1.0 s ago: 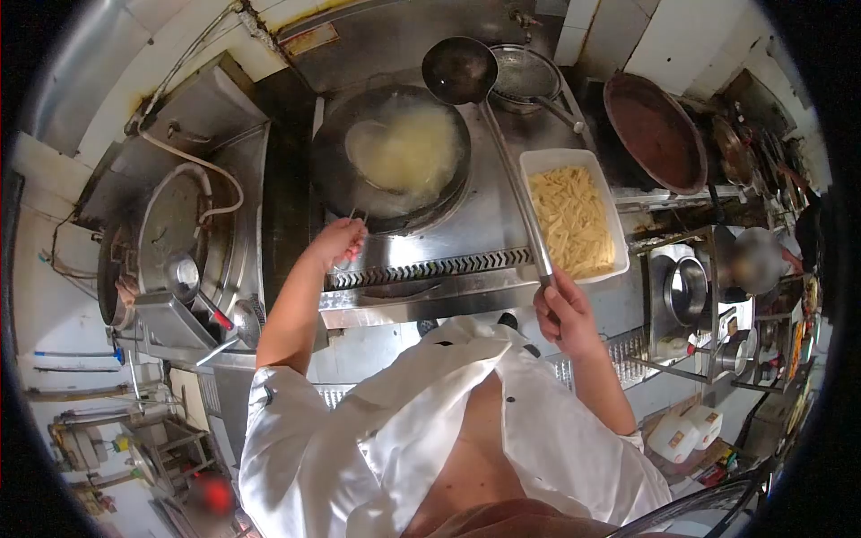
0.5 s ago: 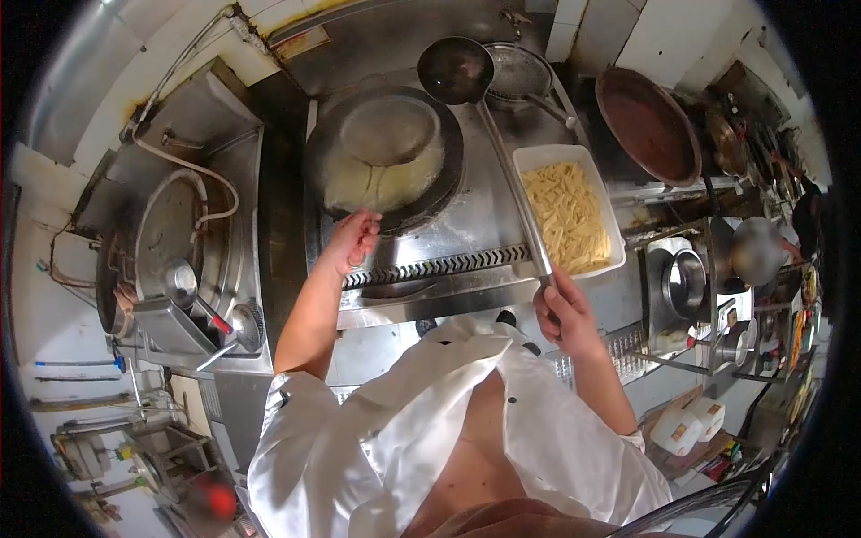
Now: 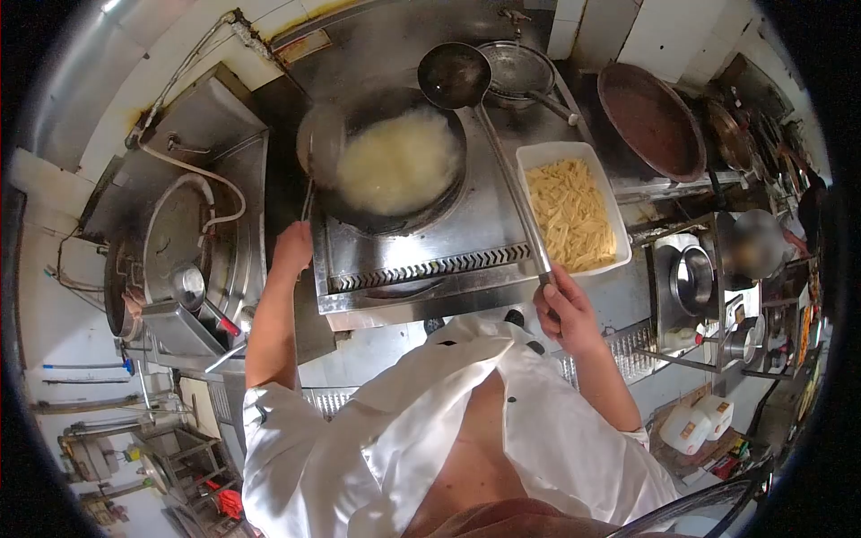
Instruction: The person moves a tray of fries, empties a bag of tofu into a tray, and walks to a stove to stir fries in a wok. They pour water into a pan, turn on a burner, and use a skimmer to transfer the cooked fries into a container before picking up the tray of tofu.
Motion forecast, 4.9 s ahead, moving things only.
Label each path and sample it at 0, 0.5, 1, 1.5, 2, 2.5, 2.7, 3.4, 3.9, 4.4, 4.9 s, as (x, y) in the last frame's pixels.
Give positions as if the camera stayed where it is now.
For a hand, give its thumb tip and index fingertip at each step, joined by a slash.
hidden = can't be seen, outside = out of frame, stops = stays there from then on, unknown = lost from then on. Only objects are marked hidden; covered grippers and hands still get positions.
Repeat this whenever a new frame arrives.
round mesh skimmer with wire handle: (319, 151) (403, 172) (398, 105) (443, 77) (469, 62) (533, 53) (557, 65) (538, 67) hidden hidden hidden
long-handled metal ladle: (491, 134) (489, 138) (520, 132) (693, 162) (710, 166) (704, 165) (708, 173) (639, 119) hidden hidden hidden
left hand: (306, 222)/(306, 232) (377, 230)/(388, 241) (376, 174)/(386, 181) (427, 99)/(418, 96) (440, 103)/(432, 101) (507, 99)/(510, 100) (544, 113)/(549, 116) (538, 248)/(535, 244) (445, 446)/(436, 444) outside (613, 522)/(616, 509)
right hand: (548, 290)/(542, 262) (547, 296)/(542, 265) (567, 300)/(562, 268) (667, 321)/(669, 296) (695, 302)/(695, 280) (697, 300)/(694, 279) (697, 309)/(695, 288) (670, 274)/(664, 249) (499, 259)/(494, 244) (500, 301)/(498, 296) (404, 312)/(404, 306)

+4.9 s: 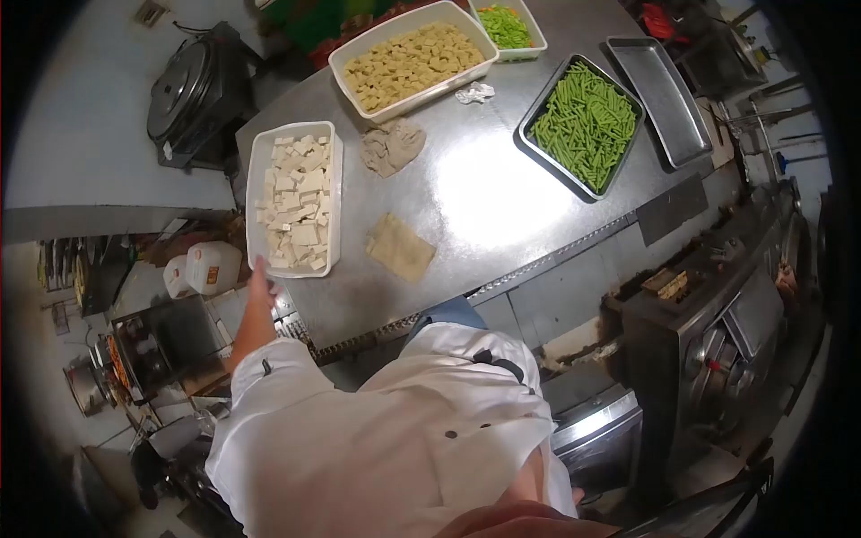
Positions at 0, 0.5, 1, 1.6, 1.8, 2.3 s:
white plastic tray of tofu: (295, 200) (295, 197) (298, 212) (379, 262) (458, 274) (510, 255)
left hand: (261, 258)/(268, 265) (290, 265)/(293, 248) (279, 287)/(282, 260) (307, 347)/(316, 305) (349, 336)/(374, 299) (434, 297)/(451, 267)
right hand: (583, 473)/(582, 473) (570, 485)/(570, 486) (584, 482)/(585, 486) (601, 485)/(605, 485) (587, 501)/(591, 498) (582, 508)/(580, 506)

